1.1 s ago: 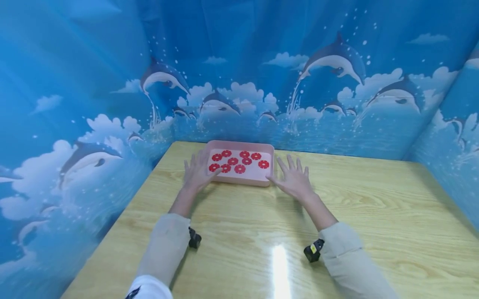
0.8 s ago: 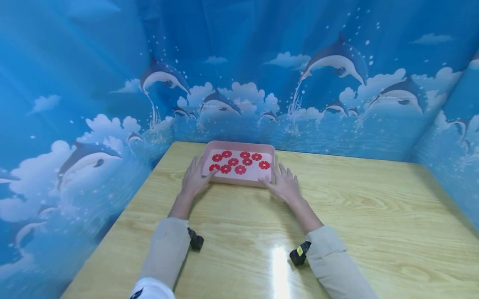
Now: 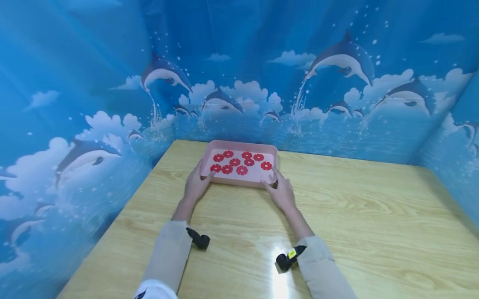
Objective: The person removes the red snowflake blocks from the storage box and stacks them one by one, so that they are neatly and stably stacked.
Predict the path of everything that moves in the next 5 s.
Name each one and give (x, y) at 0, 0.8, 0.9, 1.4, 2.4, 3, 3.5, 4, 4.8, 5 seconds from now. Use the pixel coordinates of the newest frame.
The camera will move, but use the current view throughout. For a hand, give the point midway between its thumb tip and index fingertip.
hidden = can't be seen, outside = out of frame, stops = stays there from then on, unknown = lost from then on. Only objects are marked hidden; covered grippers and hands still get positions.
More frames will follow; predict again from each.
pink plastic tray: (240, 164) (243, 170) (245, 171) (249, 176) (262, 186) (269, 193) (274, 198) (277, 203) (279, 208) (280, 210)
red snowflake block: (266, 166) (271, 172) (273, 173) (278, 178) (291, 188) (299, 195) (304, 200) (308, 205) (312, 211) (313, 212)
red snowflake block: (258, 157) (263, 163) (265, 163) (269, 168) (281, 177) (289, 183) (294, 187) (297, 192) (300, 197) (301, 198)
red snowflake block: (242, 170) (246, 177) (248, 178) (252, 183) (263, 193) (270, 200) (275, 204) (278, 210) (281, 216) (281, 217)
left hand: (206, 165) (210, 172) (210, 173) (214, 179) (224, 189) (230, 194) (234, 199) (237, 204) (239, 212) (239, 213)
right hand: (267, 173) (273, 180) (275, 181) (280, 187) (295, 200) unknown

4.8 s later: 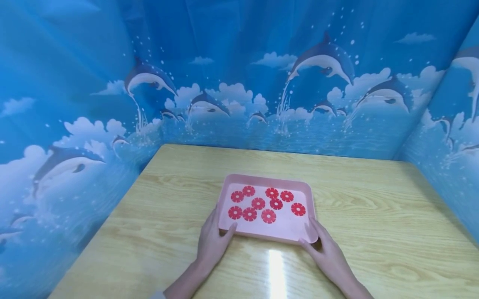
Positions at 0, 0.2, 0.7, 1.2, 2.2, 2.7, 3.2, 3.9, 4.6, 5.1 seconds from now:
red snowflake block: (299, 209) (299, 211) (299, 210) (299, 210) (296, 209) (296, 211) (296, 209) (300, 206) (315, 198) (335, 205)
left hand: (226, 214) (227, 215) (221, 203) (222, 191) stops

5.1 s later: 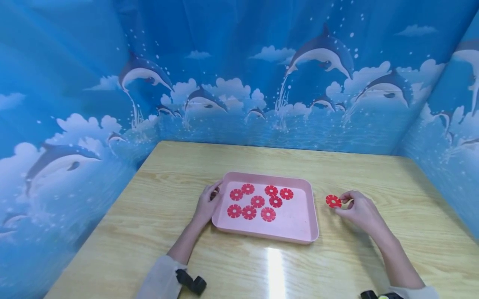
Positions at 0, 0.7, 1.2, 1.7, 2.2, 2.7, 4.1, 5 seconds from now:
red snowflake block: (334, 201) (328, 208) stops
red snowflake block: (287, 194) (287, 194) (287, 194) (287, 194) (287, 194) (287, 194) (285, 195) (302, 189)
right hand: (338, 206) (332, 211) (332, 211) (334, 203) (309, 191) (289, 193) (285, 197) (303, 192)

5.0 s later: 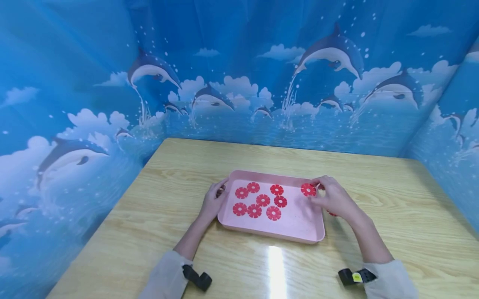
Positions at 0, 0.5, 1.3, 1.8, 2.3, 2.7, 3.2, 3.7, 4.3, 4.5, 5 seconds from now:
red snowflake block: (308, 189) (325, 192) (340, 199) (337, 205) (335, 207) stops
right hand: (309, 192) (327, 194) (342, 201) (340, 206) (337, 209) stops

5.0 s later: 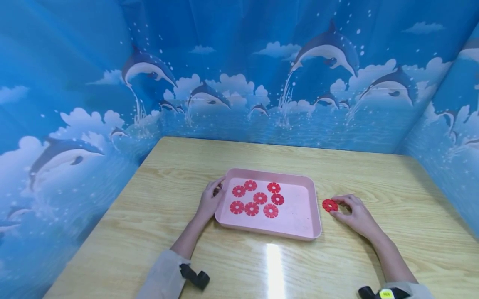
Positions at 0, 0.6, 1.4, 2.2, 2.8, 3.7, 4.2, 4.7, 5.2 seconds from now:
red snowflake block: (271, 211) (271, 211) (271, 211) (271, 211) (272, 209) (295, 200) (316, 198) (332, 200) (333, 203)
right hand: (331, 206) (325, 194) (272, 208) (269, 213) (270, 212) (295, 203) (315, 201) (331, 202) (332, 204)

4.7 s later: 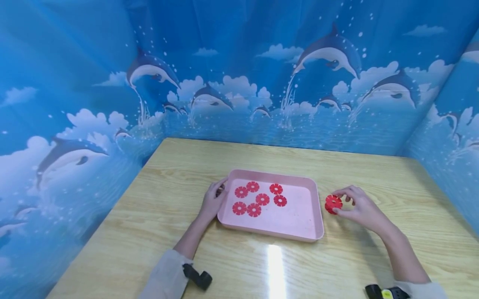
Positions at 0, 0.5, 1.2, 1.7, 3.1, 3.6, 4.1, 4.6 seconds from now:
right hand: (333, 203) (335, 205) (332, 206) (332, 207) (331, 207) (332, 207) (334, 203) (320, 189)

